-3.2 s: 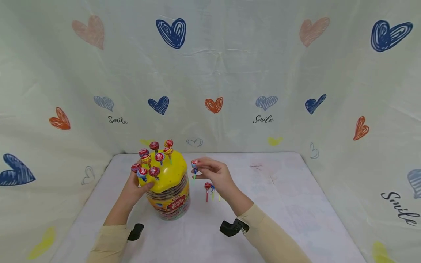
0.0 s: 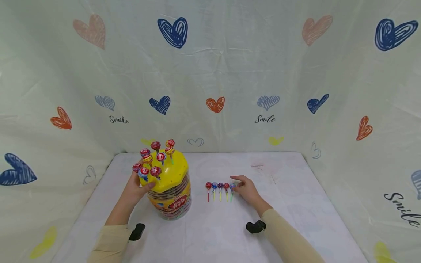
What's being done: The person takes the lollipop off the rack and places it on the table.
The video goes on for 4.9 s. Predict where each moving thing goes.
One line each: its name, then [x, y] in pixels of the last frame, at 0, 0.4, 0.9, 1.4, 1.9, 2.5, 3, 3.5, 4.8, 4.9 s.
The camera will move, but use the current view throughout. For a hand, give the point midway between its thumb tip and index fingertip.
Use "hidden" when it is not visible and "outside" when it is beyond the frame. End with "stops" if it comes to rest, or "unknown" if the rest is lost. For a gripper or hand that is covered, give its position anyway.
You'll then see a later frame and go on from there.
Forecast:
orange lollipop with green stick: [170, 152] [170, 152] [170, 152] [170, 152] [170, 152] [169, 152] [179, 151] [195, 156] [233, 179] [234, 181]
right hand: [229, 184] [216, 174] [194, 165] [180, 159] [169, 160] [167, 158] [176, 154] [191, 156] [231, 180] [232, 182]

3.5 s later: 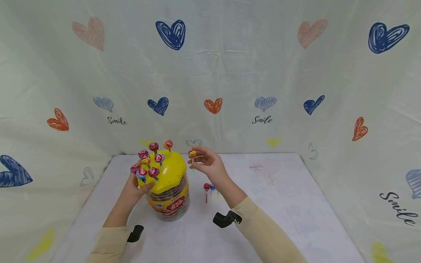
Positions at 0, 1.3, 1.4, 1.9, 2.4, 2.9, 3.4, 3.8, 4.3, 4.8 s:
orange lollipop with green stick: [193, 157] [231, 180] [232, 182] [237, 188] stops
right hand: [189, 157] [229, 181] [230, 182] [235, 188] [235, 190] [234, 190] [234, 189] [234, 190] [235, 190] [226, 178]

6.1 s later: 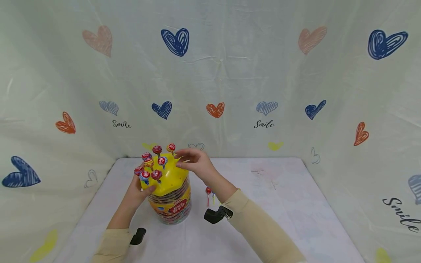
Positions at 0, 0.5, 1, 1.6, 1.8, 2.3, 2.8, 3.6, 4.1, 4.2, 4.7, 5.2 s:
blue and pink lollipop with yellow stick: [162, 162] [162, 162] [161, 163] [178, 157] [188, 157] [210, 164] [225, 173] [242, 193] stops
right hand: [173, 159] [163, 162] [160, 162] [177, 156] [187, 156] [208, 162] [223, 173] [240, 191] stops

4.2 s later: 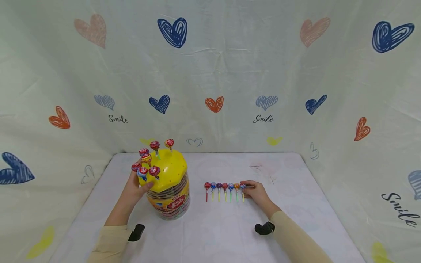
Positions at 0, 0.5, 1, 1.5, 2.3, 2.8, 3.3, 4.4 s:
right hand: [240, 189] [239, 189] [239, 189] [239, 187] [209, 163] [186, 154] [171, 151] [165, 148]

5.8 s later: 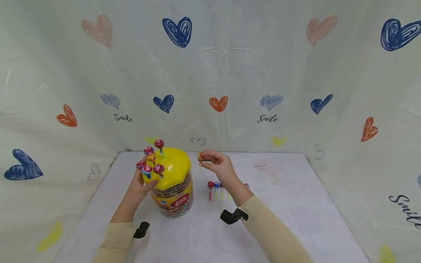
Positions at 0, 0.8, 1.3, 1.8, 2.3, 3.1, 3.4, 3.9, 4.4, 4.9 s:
orange and red lollipop with yellow stick: [201, 159] [209, 188] [210, 199] [210, 204] stops
right hand: [198, 160] [206, 189] [208, 200] [207, 205] [207, 207] [206, 202] [203, 186] [187, 163] [168, 152] [157, 149]

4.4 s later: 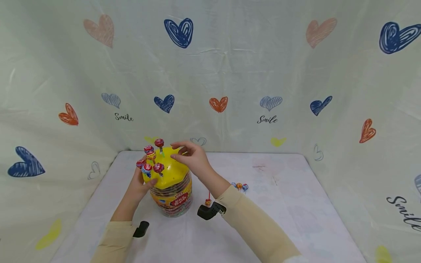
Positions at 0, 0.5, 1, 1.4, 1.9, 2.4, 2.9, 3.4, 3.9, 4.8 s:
dark red lollipop with green stick: [160, 146] [160, 146] [159, 144] [166, 139] [186, 146] [198, 159] [207, 173] [211, 188] [216, 198] [216, 205]
right hand: [169, 151] [158, 148] [156, 148] [164, 144] [182, 149] [194, 161] [204, 175] [210, 187] [215, 199] [212, 206]

